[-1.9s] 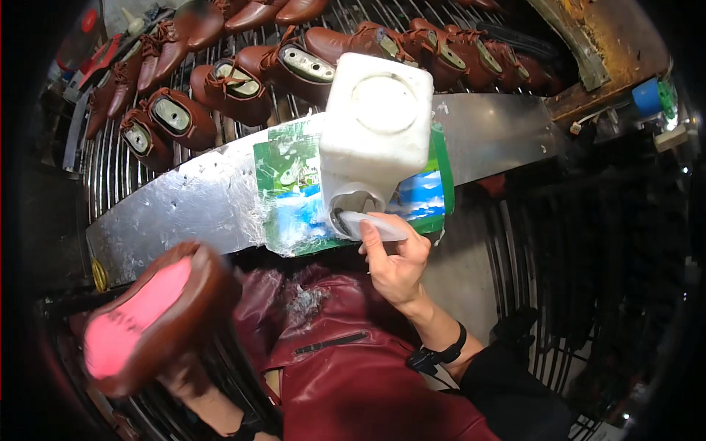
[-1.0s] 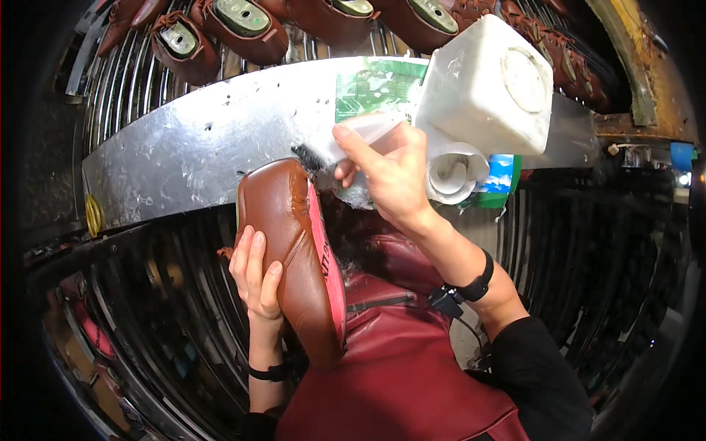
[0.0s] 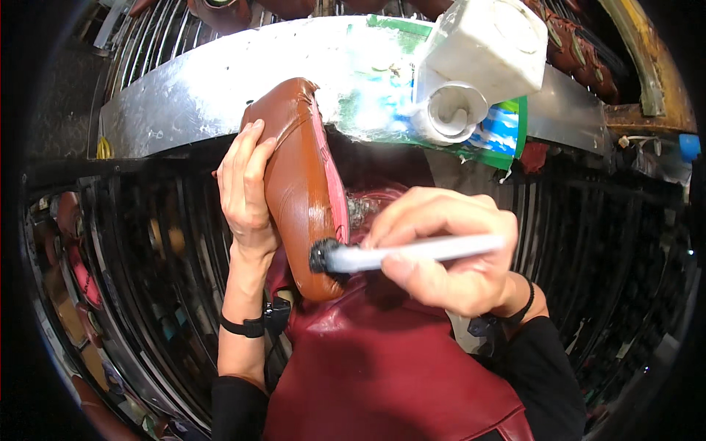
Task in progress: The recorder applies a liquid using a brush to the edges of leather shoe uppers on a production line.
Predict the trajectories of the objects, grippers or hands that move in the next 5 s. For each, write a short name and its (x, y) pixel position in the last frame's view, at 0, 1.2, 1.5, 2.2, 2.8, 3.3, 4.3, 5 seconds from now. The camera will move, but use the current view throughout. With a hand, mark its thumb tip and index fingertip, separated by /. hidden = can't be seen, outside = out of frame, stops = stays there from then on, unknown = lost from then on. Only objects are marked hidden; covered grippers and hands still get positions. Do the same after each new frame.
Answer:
white-handled brush: (397, 254) (465, 127) (469, 119) (388, 288) (397, 223) (450, 176) (407, 99) (428, 122)
brown leather shoe upper: (298, 187) (280, 153) (311, 184) (291, 173) (274, 154) (255, 157) (172, 22) (200, 9)
left hand: (279, 165)/(269, 138) (248, 188)/(237, 140) (276, 218)/(266, 165) (250, 169)/(270, 136) (221, 138)/(257, 122) (276, 167)/(258, 134) (159, 7)/(153, 13) unknown
right hand: (390, 260)/(387, 245) (466, 119)/(461, 121) (496, 105)/(476, 113) (378, 290)/(377, 275) (386, 249)/(379, 216) (454, 215)/(402, 167) (434, 97)/(410, 95) (456, 111)/(439, 106)

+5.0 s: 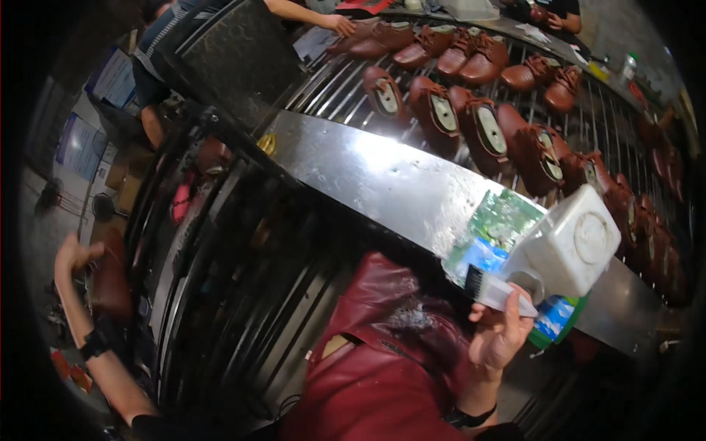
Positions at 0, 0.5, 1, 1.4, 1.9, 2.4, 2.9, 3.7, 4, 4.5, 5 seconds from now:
white-handled brush: (499, 293) (529, 313) (501, 311) (455, 253) (422, 324) (442, 325) (454, 312) (524, 308) (521, 296) (442, 329) (418, 354)
brown leather shoe upper: (109, 276) (210, 285) (395, 271) (389, 275) (389, 275) (399, 279) (415, 246) (398, 251) (411, 289) (406, 284) (400, 268)
left hand: (96, 237)/(81, 227) (153, 231)/(162, 221) (391, 273)/(399, 258) (383, 278)/(383, 270) (388, 272)/(390, 260) (401, 267)/(403, 242) (411, 239)/(422, 195) (365, 267)/(379, 229) (375, 300)/(394, 265) (375, 271)/(402, 258) (379, 239)/(401, 238)
right hand: (518, 295)/(512, 286) (526, 311)/(533, 308) (515, 305)/(507, 301) (456, 248)/(458, 246) (415, 329)/(418, 320) (435, 331)/(437, 321) (438, 324)/(450, 301) (526, 302)/(525, 301) (546, 292)/(531, 290) (437, 327)/(440, 324) (408, 352)/(416, 344)

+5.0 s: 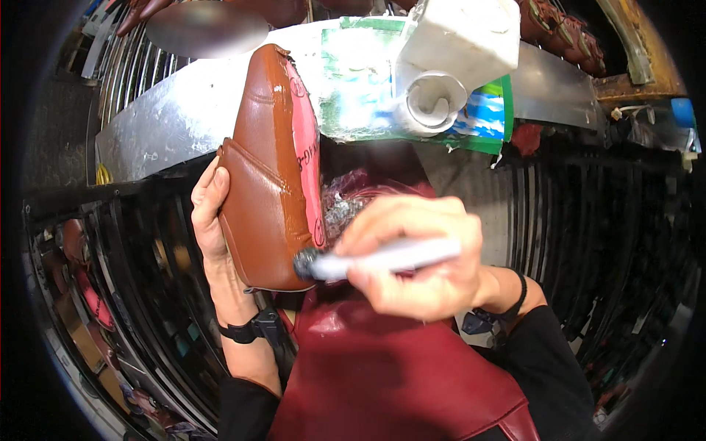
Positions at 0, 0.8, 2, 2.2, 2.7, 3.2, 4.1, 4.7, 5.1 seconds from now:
white-handled brush: (373, 260) (406, 136) hidden hidden hidden hidden hidden hidden hidden
brown leather shoe upper: (270, 176) (242, 162) (135, 90) (162, 75) hidden hidden hidden (194, 17) (194, 17)
stack of black rubber soles: hidden hidden hidden (524, 295) (524, 295) (524, 295) (560, 297) (595, 104) (601, 90)
stack of black rubber soles: hidden hidden hidden (527, 304) (527, 304) (527, 304) (542, 312) (594, 265) (576, 121)
left hand: (220, 166)/(247, 144) (252, 171)/(254, 139) (132, 59)/(123, 67) (168, 48)/(149, 62) (555, 227)/(557, 215) (512, 294)/(510, 278) (542, 288)/(529, 291) (585, 141)/(565, 127) (578, 74)/(544, 63)
right hand: (358, 268)/(357, 252) (409, 179)/(334, 121) (472, 130)/(502, 109) (529, 249)/(532, 252) (441, 350)/(433, 351) (478, 299)/(469, 292) (522, 311)/(517, 320) (592, 289)/(593, 282) (588, 120)/(574, 101)

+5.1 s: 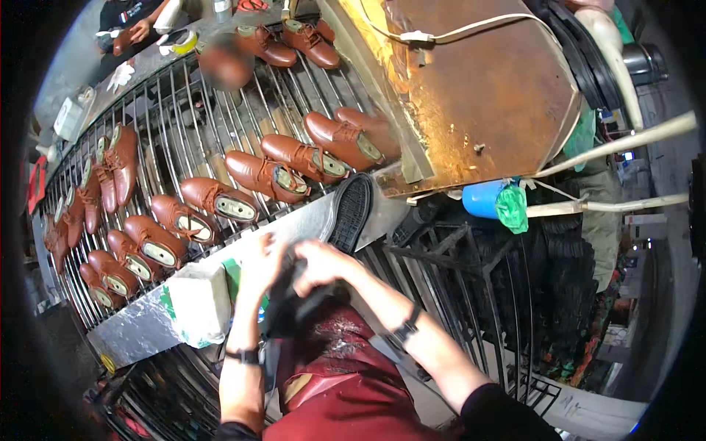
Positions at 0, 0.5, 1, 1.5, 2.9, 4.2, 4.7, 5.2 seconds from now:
stack of black rubber soles: (351, 212) (341, 218) (343, 206) (338, 215) (317, 257) hidden hidden hidden
stack of black rubber soles: (296, 295) (270, 252) (261, 236) (261, 236) (250, 264) hidden hidden hidden
stack of black rubber soles: (429, 358) (429, 358) (429, 358) (429, 358) (429, 358) (429, 358) (429, 358) (413, 380)
stack of black rubber soles: (433, 364) (433, 364) (433, 364) (433, 364) (433, 364) (433, 364) (433, 364) (404, 390)
left hand: (294, 243)/(272, 235) (273, 281)/(261, 280) (332, 129)/(319, 127) (264, 248)/(243, 241) (236, 284)/(225, 280) (399, 381)/(394, 379) (411, 357)/(404, 348) (403, 372)/(397, 372)
right hand: (307, 289)/(305, 260) (338, 243)/(353, 232) (367, 128)/(381, 117) (320, 219)/(364, 202) (320, 297)/(330, 270) (380, 382)/(375, 382) (416, 366)/(411, 371) (391, 387)/(388, 384)

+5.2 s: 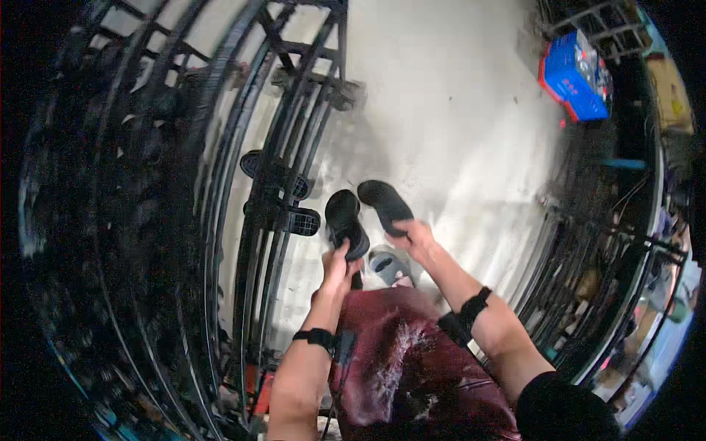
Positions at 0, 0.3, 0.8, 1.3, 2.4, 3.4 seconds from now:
stack of black rubber soles: (346, 224) (313, 237) (275, 219) (309, 308) outside outside
stack of black rubber soles: (386, 207) (325, 203) (270, 188) (319, 269) outside outside
left hand: (345, 237)/(353, 242) (331, 250)/(332, 246) (291, 216)/(289, 218) (317, 307)/(322, 297) outside outside
right hand: (394, 220)/(392, 219) (353, 214)/(354, 210) (293, 192)/(296, 173) (355, 266)/(349, 254) outside outside

